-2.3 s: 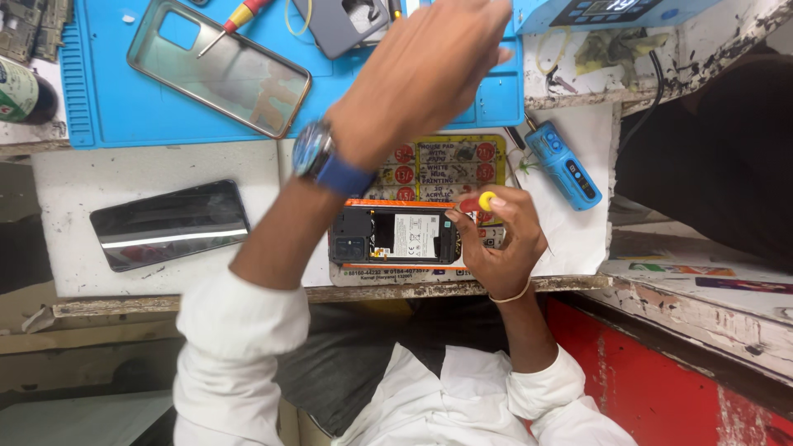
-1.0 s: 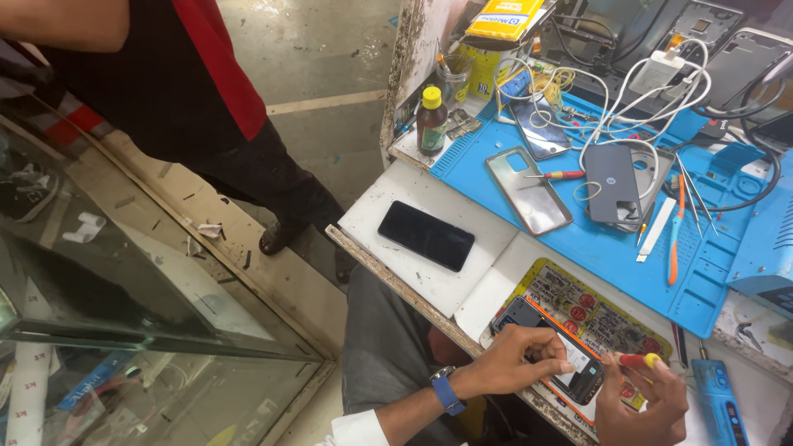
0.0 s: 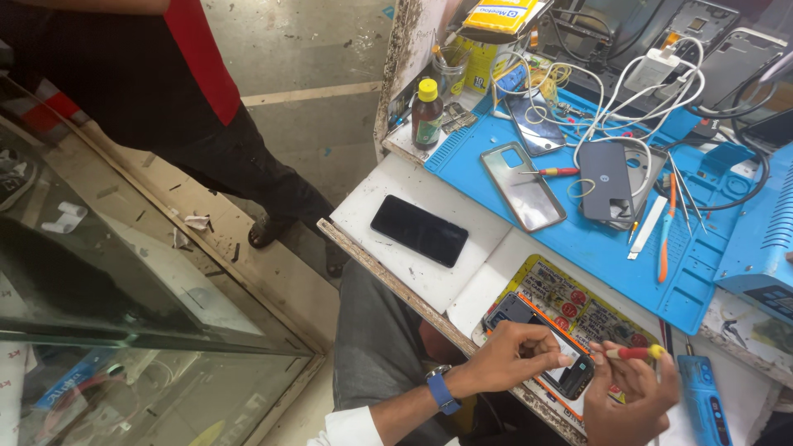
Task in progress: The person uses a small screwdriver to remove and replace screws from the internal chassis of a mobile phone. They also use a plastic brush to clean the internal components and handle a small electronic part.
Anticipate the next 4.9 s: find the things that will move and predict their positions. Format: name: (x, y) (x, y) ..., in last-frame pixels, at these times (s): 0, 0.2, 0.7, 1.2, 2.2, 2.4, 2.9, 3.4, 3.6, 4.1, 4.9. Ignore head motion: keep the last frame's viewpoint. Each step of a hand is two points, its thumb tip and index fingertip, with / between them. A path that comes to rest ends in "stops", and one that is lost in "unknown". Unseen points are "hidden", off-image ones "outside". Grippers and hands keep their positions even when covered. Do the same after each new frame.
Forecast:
red and yellow screwdriver: (632, 353) (656, 374) (701, 432) outside outside outside outside (677, 442) (670, 435) (669, 433) (661, 433)
opened phone with exposed battery: (540, 346) (540, 346) (540, 346) (540, 346) (540, 346) (540, 346) (540, 346) (550, 375) stops
left hand: (565, 360)/(550, 366) (566, 355)/(563, 359) (587, 373)/(592, 380) (593, 407)/(600, 410) (607, 419)/(610, 408) (605, 419)/(612, 407) (605, 420)/(613, 409) (605, 412)/(618, 405) (596, 407)/(617, 402) (598, 405)/(616, 401) (601, 405)/(615, 400)
right hand: (602, 346)/(671, 341) (616, 362)/(695, 374) (647, 405)/outside (644, 438)/outside (635, 444)/outside (632, 444)/outside (625, 437)/outside (634, 424)/outside (632, 422)/outside (630, 421)/outside (625, 423)/outside

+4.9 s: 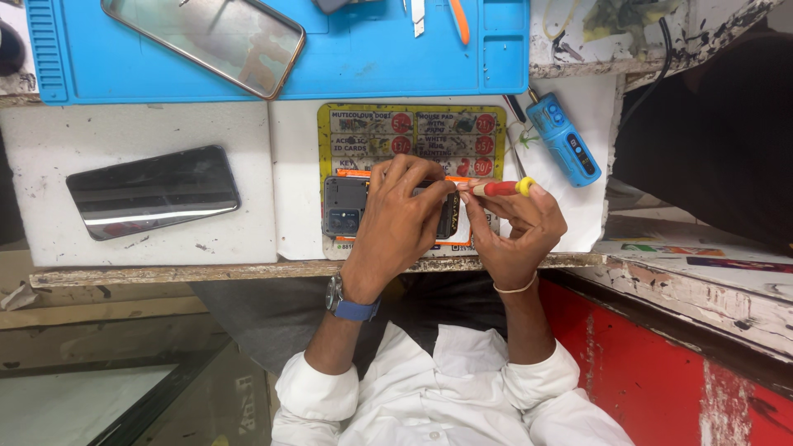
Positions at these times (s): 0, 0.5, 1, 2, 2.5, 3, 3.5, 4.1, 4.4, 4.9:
red and yellow screwdriver: (498, 188) (499, 188) (494, 188) (484, 186) (471, 189) (479, 193) (485, 190) (493, 180) (490, 187) (489, 180)
left hand: (440, 204)/(449, 189) (442, 204)/(451, 191) (442, 203)/(450, 191) (421, 246)/(412, 196) (415, 245)/(403, 200) (351, 251)/(321, 213) (350, 247)/(326, 227) (376, 231)/(377, 198) (466, 21)/outside (436, 21)/(464, 10)
right hand: (472, 197)/(534, 180) (470, 197)/(535, 181) (468, 192)/(530, 174) (468, 196)/(514, 177) (456, 194)/(498, 183) (459, 194)/(504, 182) (468, 190)/(515, 181) (468, 190)/(524, 174) (470, 191)/(516, 179) (466, 187)/(516, 169)

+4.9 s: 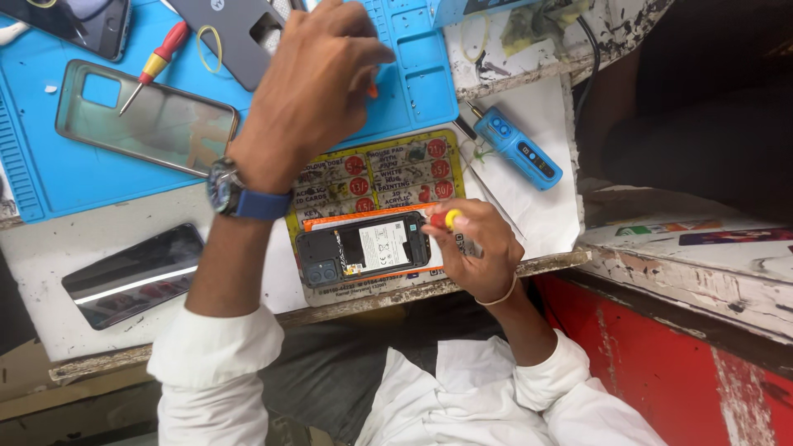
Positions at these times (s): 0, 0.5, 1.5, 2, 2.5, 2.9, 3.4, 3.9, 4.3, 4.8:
red and yellow screwdriver: (440, 219) (437, 220) (437, 217) (437, 219) (441, 210) (502, 197) (496, 217) (485, 222) (486, 226) (488, 220)
left hand: (360, 81)/(383, 67) (388, 106)/(411, 99) (417, 87)/(399, 94) (424, 87)/(410, 91) (399, 157)/(386, 140) (393, 253)/(386, 246) (422, 254)/(405, 252) (426, 254)/(412, 249) stops
right hand: (424, 225)/(458, 210) (427, 227)/(454, 213) (429, 225)/(456, 206) (431, 225)/(457, 209) (432, 221)/(463, 197) (473, 214)/(544, 183) (465, 233)/(540, 201) (455, 239)/(523, 208) (454, 242)/(524, 214) (453, 235)/(525, 212)

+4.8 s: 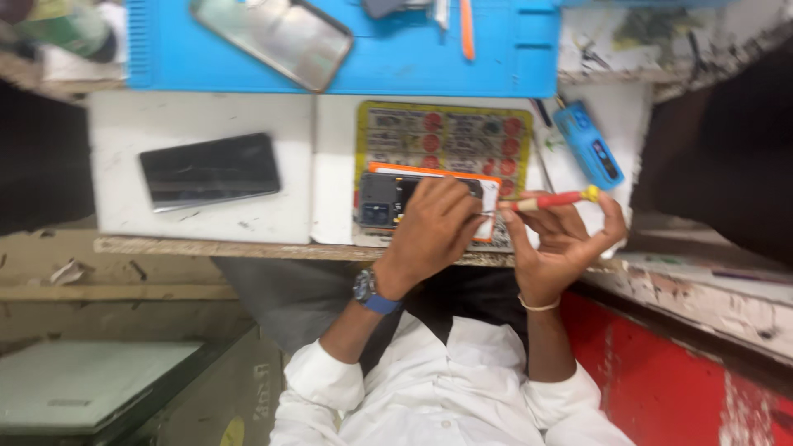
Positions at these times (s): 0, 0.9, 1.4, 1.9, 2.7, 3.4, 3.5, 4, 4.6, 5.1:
red and yellow screwdriver: (550, 201) (532, 203) (528, 204) (516, 209) (503, 199) (501, 203) stops
left hand: (482, 221)/(474, 212) (473, 218)/(475, 205) (472, 220)/(475, 205) (472, 218)/(472, 204) (370, 237)/(357, 200) (369, 243)/(359, 191) (369, 244)/(359, 191) (381, 244)/(371, 188) (386, 251)/(379, 178) (390, 247)/(378, 185)
right hand: (509, 211)/(592, 198) (500, 206)/(571, 192) (497, 208)/(566, 196) (493, 208)/(548, 199) (486, 208)/(527, 198) (485, 208)/(529, 199) (488, 208)/(530, 201) stops

